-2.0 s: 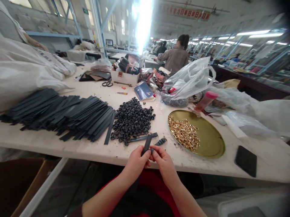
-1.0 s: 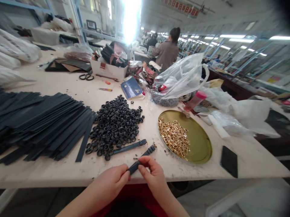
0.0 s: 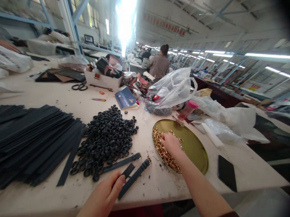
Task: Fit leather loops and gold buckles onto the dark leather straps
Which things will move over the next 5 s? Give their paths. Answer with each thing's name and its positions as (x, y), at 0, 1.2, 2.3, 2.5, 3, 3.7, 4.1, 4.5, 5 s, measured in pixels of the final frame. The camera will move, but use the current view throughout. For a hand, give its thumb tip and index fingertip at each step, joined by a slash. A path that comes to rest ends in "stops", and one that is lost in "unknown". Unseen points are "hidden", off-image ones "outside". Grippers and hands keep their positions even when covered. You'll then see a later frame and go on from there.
dark leather strap: (123, 177) (109, 205) (119, 212) outside outside (124, 197) (117, 177) (119, 165) (118, 208)
gold buckle: hidden (122, 202) (123, 204) outside outside (121, 197) hidden hidden hidden
black leather loop: hidden hidden hidden hidden hidden hidden (135, 128) (134, 145) (130, 196)
left hand: (125, 176)/(125, 188) (121, 203)/(125, 203) outside outside outside (127, 205)/(118, 212) (122, 176)/(123, 181) (118, 168)/(117, 176) (125, 206)/(126, 214)
right hand: (162, 138)/(162, 140) outside/(118, 193) (126, 208)/(128, 204) outside (128, 216)/outside (125, 199)/(127, 203) (138, 126)/(136, 125) (135, 143)/(133, 143) (132, 193)/(128, 190)

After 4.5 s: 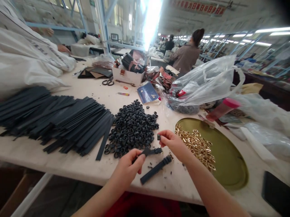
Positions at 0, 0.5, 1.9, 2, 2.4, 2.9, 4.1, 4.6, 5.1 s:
dark leather strap: (146, 153) (147, 184) (145, 179) (146, 181) (153, 190) (149, 181) (150, 205) (152, 208) (157, 180)
gold buckle: hidden hidden (153, 171) (153, 172) (151, 174) (148, 177) hidden hidden hidden
black leather loop: (159, 137) (158, 182) (149, 178) (151, 181) (156, 192) (151, 184) (151, 211) (152, 213) (159, 180)
left hand: (145, 155)/(144, 162) (154, 189)/(154, 196) (145, 181)/(143, 191) (147, 186)/(146, 195) (156, 201)/(156, 208) (147, 186)/(148, 180) outside/(153, 210) outside/(155, 200) (156, 181)/(153, 192)
right hand: (160, 136)/(158, 136) (161, 179)/(156, 176) (156, 171)/(149, 174) (157, 173)/(149, 175) (161, 192)/(157, 193) (154, 184)/(153, 190) (155, 207)/(155, 209) (158, 209)/(156, 211) (161, 180)/(159, 182)

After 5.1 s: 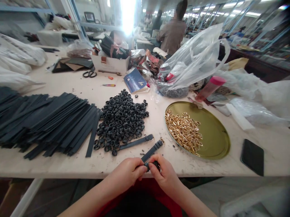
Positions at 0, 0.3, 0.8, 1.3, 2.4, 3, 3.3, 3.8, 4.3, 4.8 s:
dark leather strap: (148, 166) (148, 147) (150, 156) (149, 162) stops
dark leather strap: (93, 134) (93, 134) (93, 134) (92, 134) (123, 161) (124, 169) (130, 160) (135, 178) (135, 155) (141, 162)
black leather loop: hidden hidden hidden hidden hidden (148, 130) (143, 151) (141, 177) hidden hidden
left hand: (145, 167)/(142, 178) (144, 149)/(144, 154) (147, 152)/(148, 152) (89, 150)/(86, 145) (126, 146)/(125, 151) (129, 156)/(131, 156) (131, 160)/(130, 166) (138, 179)/(135, 185) (140, 154)/(141, 162) (145, 163)/(143, 172)
right hand: (150, 166)/(148, 167) (152, 143)/(150, 146) (152, 149)/(150, 144) (151, 153)/(151, 146) (149, 119)/(147, 118) (148, 130)/(148, 130) (145, 152)/(147, 153) (143, 180)/(145, 172) (172, 129)/(171, 130) (181, 126)/(180, 130)

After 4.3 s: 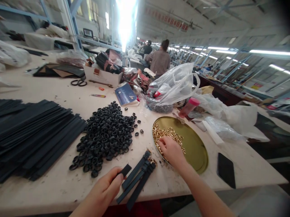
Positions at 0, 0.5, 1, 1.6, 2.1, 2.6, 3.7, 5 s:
dark leather strap: (121, 175) (127, 184) (119, 208) (121, 191) (128, 174) (114, 189) (117, 184) outside
gold buckle: hidden hidden hidden hidden (154, 144) (128, 185) (116, 182) outside
left hand: (126, 173)/(127, 183) (130, 184)/(129, 196) (125, 213)/outside (126, 191)/(124, 200) (135, 171)/(134, 179) (131, 188)/(128, 190) (117, 184)/(116, 194) outside
right hand: (159, 144)/(158, 145) (168, 140)/(167, 144) (158, 145)/(159, 141) (159, 146)/(159, 143) (156, 144)/(155, 145) (130, 192)/(130, 175) (120, 179)/(121, 183) outside

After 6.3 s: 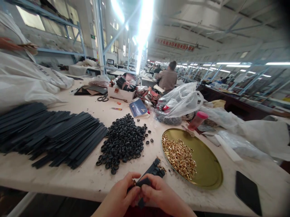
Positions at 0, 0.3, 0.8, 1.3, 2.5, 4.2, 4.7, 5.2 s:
dark leather strap: (138, 184) (133, 170) (136, 159) (135, 188) (138, 178) hidden hidden outside
gold buckle: (135, 182) hidden hidden hidden (148, 173) hidden hidden hidden
black leather loop: (152, 140) (151, 140) (144, 156) (141, 185) (138, 177) hidden hidden hidden
left hand: (139, 186)/(141, 179) (137, 168)/(134, 175) (138, 161)/(137, 166) (138, 189)/(138, 198) (137, 183)/(140, 177) unknown
right hand: (141, 183)/(140, 188) (152, 138)/(152, 139) (145, 156)/(146, 161) (143, 184)/(141, 180) (141, 175)/(143, 175) unknown

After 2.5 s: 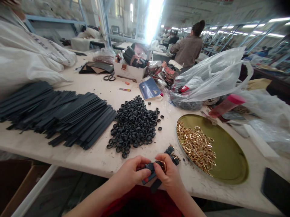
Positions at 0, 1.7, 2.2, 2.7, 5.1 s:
dark leather strap: (150, 168) hidden hidden outside hidden

